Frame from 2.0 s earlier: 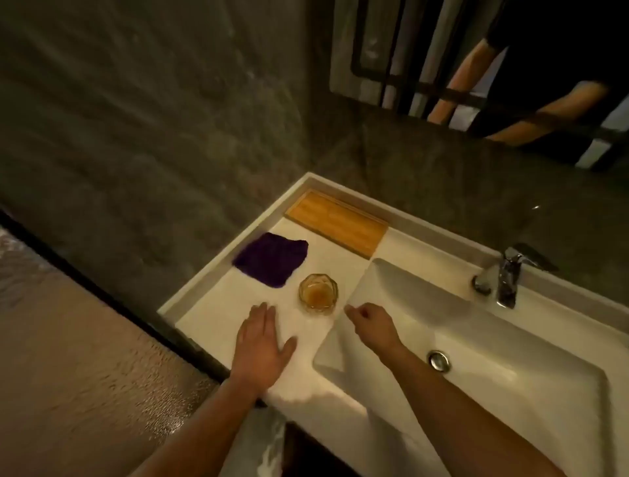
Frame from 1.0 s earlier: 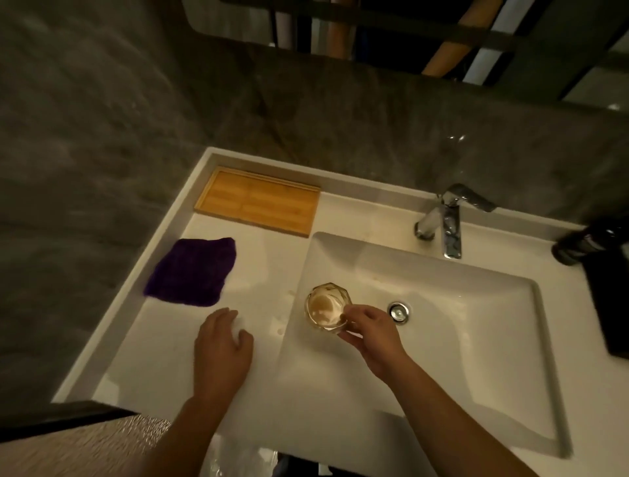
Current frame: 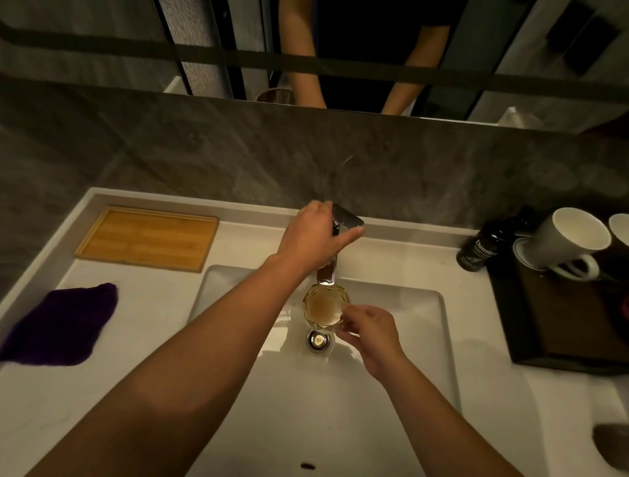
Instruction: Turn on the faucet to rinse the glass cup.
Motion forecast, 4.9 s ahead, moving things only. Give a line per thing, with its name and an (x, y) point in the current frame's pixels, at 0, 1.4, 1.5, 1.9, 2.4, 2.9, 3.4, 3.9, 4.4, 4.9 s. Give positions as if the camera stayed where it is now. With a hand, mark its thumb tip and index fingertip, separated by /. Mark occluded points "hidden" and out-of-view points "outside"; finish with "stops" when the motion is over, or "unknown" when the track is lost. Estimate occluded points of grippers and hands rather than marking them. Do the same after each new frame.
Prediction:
faceted glass cup: (325, 306) (321, 319) (320, 321) (323, 322) (315, 321) (318, 321) (324, 316) (324, 321) (321, 325) (321, 312)
left hand: (364, 227)/(336, 215) (301, 318)/(309, 324) (301, 319)/(309, 326) (303, 320)/(310, 323) (298, 322)/(307, 327) (307, 314)/(312, 311) (315, 310)/(315, 316) (318, 291)/(330, 304) (320, 291)/(327, 312) (314, 295)/(327, 305)
right hand: (344, 308)/(341, 316) (339, 324)/(336, 329) (340, 325)/(335, 331) (341, 324)/(337, 330) (336, 323)/(332, 332) (335, 314)/(335, 325) (333, 308)/(330, 317) (338, 296)/(322, 301) (333, 294)/(322, 306) (334, 298)/(324, 297)

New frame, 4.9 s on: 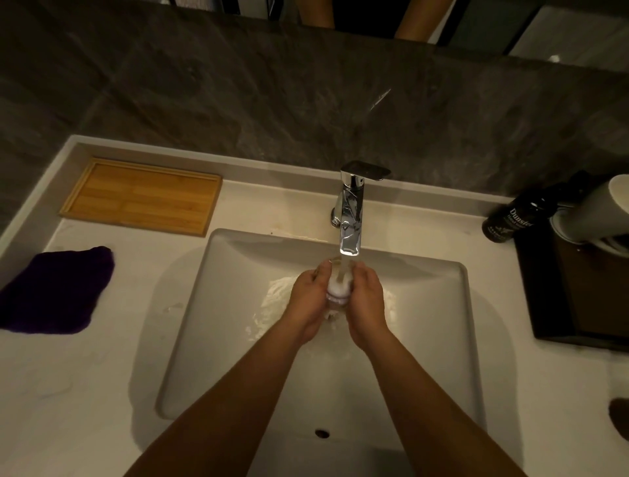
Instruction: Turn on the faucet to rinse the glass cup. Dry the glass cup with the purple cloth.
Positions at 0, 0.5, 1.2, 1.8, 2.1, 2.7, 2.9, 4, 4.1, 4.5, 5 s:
faceted glass cup: (339, 283) (337, 295) (341, 284) (342, 288) (340, 293) (338, 304) (338, 288) (332, 285) (331, 287) (322, 296) (297, 294)
left hand: (330, 264)/(344, 275) (333, 265)/(341, 282) (327, 265)/(341, 271) (332, 264)/(342, 277) (333, 265)/(346, 278) (337, 273)/(345, 289) (324, 268)/(337, 272) (315, 269)/(323, 270) (316, 273)/(323, 275) (308, 294)/(308, 285) (280, 290)/(284, 291)
right hand: (352, 269)/(341, 266) (350, 271)/(338, 274) (354, 264)/(336, 269) (356, 266)/(338, 272) (353, 269)/(339, 271) (350, 276)/(336, 282) (355, 282)/(345, 275) (347, 289)/(341, 295) (348, 291)/(341, 294) (341, 297)/(337, 282) (316, 288)/(313, 283)

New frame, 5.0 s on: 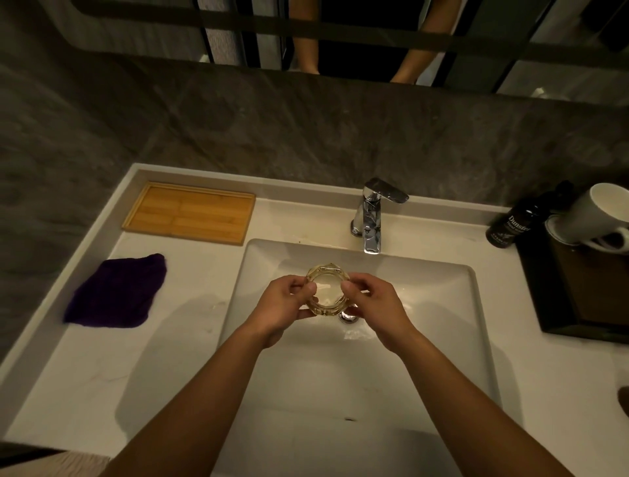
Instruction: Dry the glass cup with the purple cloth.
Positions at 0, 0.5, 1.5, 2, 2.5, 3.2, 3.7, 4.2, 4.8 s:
faceted glass cup: (327, 289) (308, 292) (245, 284) (237, 279) (263, 274) (297, 262) (284, 272) (280, 272) (276, 271)
purple cloth: (118, 292) (118, 292) (118, 293) (212, 289) (243, 307) (265, 291) (268, 299) (273, 297) (255, 293)
left hand: (313, 285)/(315, 287) (288, 299)/(291, 270) (149, 292)/(144, 290) (213, 290)/(211, 285) (254, 289)/(264, 291) (266, 252)/(280, 275) (258, 258)/(265, 281) (262, 256)/(269, 276) (240, 248)/(252, 260)
right hand: (344, 283)/(340, 280) (321, 286)/(305, 299) (258, 281)/(259, 279) (241, 266)/(245, 270) (265, 271)/(257, 282) (275, 263)/(284, 256) (273, 262)/(262, 278) (279, 260)/(258, 273) (269, 246)/(250, 263)

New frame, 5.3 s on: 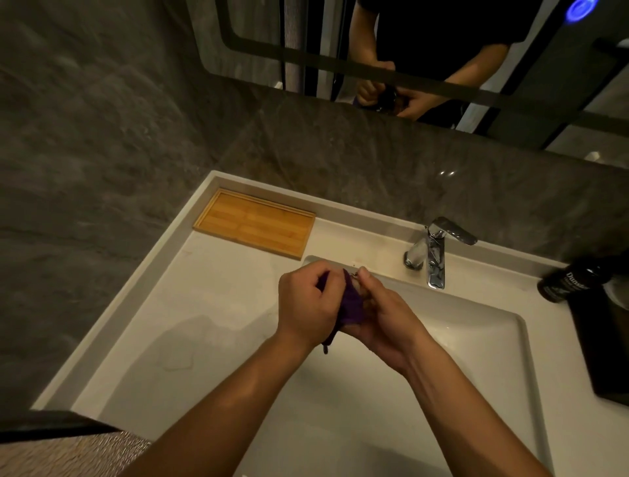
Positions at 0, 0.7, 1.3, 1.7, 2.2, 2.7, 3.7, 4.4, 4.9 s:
faceted glass cup: (356, 281) (361, 285) (361, 287) (358, 292) (365, 303) (358, 305) (351, 274) (358, 324) (366, 293)
purple cloth: (345, 304) (344, 305) (346, 301) (344, 307) (344, 309) (332, 315) (342, 293) (351, 302) (350, 290)
left hand: (338, 265)/(347, 281) (338, 263)/(347, 284) (344, 260)/(351, 280) (341, 268)/(348, 293) (346, 268)/(345, 296) (341, 260)/(351, 278) (333, 259)/(326, 257) (365, 278)/(356, 265) (358, 260)/(346, 254)
right hand: (356, 270)/(333, 281) (370, 272)/(339, 280) (364, 268)/(341, 277) (360, 270)/(338, 289) (355, 278)/(335, 292) (371, 268)/(345, 291) (370, 268)/(342, 269) (371, 266)/(346, 279) (379, 265)/(351, 269)

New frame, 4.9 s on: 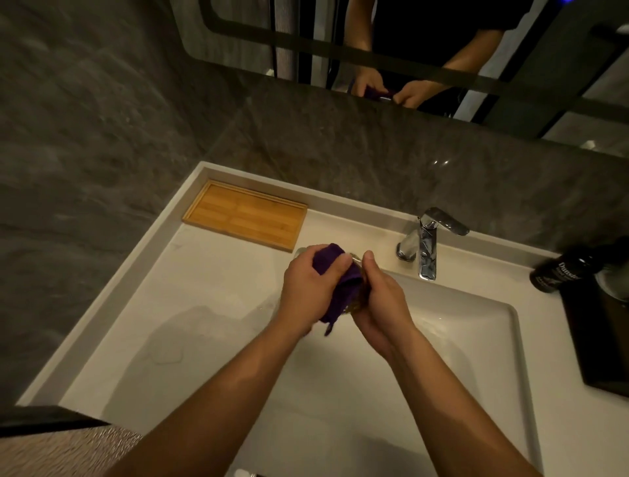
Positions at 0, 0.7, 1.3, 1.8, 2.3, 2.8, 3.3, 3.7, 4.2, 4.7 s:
faceted glass cup: (356, 285) (346, 272) (343, 281) (344, 270) (345, 265) (347, 270) (345, 266) (345, 285) (320, 278) (275, 280)
purple cloth: (339, 282) (326, 279) (319, 287) (325, 276) (327, 270) (327, 273) (329, 273) (325, 282) (310, 309) (256, 287)
left hand: (346, 252)/(335, 246) (328, 242)/(318, 245) (336, 249)/(330, 255) (330, 243)/(317, 242) (328, 235)/(319, 237) (330, 244)/(318, 238) (328, 246)/(311, 241) (332, 257)/(330, 260) (284, 260)/(304, 261) (226, 263)/(234, 261)
right hand: (368, 256)/(340, 261) (363, 257)/(333, 259) (356, 258)/(330, 260) (355, 253)/(328, 258) (354, 248)/(330, 252) (358, 250)/(333, 257) (354, 254)/(331, 257) (349, 261)/(333, 291) (334, 266)/(319, 261) (291, 274)/(277, 271)

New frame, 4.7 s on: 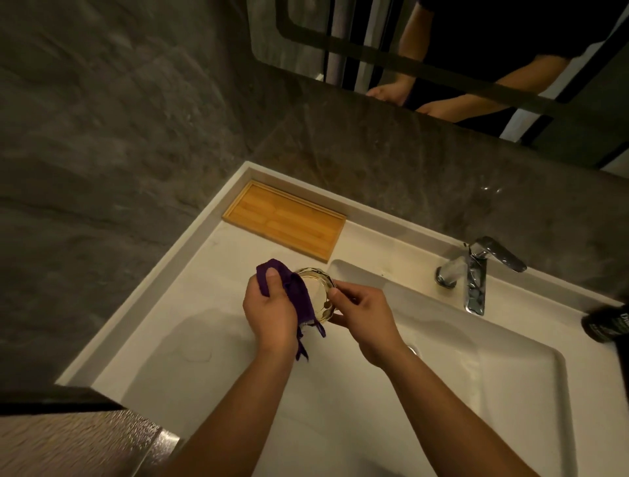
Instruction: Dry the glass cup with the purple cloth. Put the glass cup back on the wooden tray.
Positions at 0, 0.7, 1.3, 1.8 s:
faceted glass cup: (314, 294) (285, 240) (287, 218) (283, 214)
purple cloth: (292, 297) (215, 278) stops
left hand: (267, 271)/(273, 268) (241, 284)/(233, 259) (241, 286)/(240, 256) (242, 287)/(240, 257)
right hand: (331, 290)/(318, 285) (304, 242)/(293, 243) (304, 217)/(298, 223) (300, 212)/(295, 219)

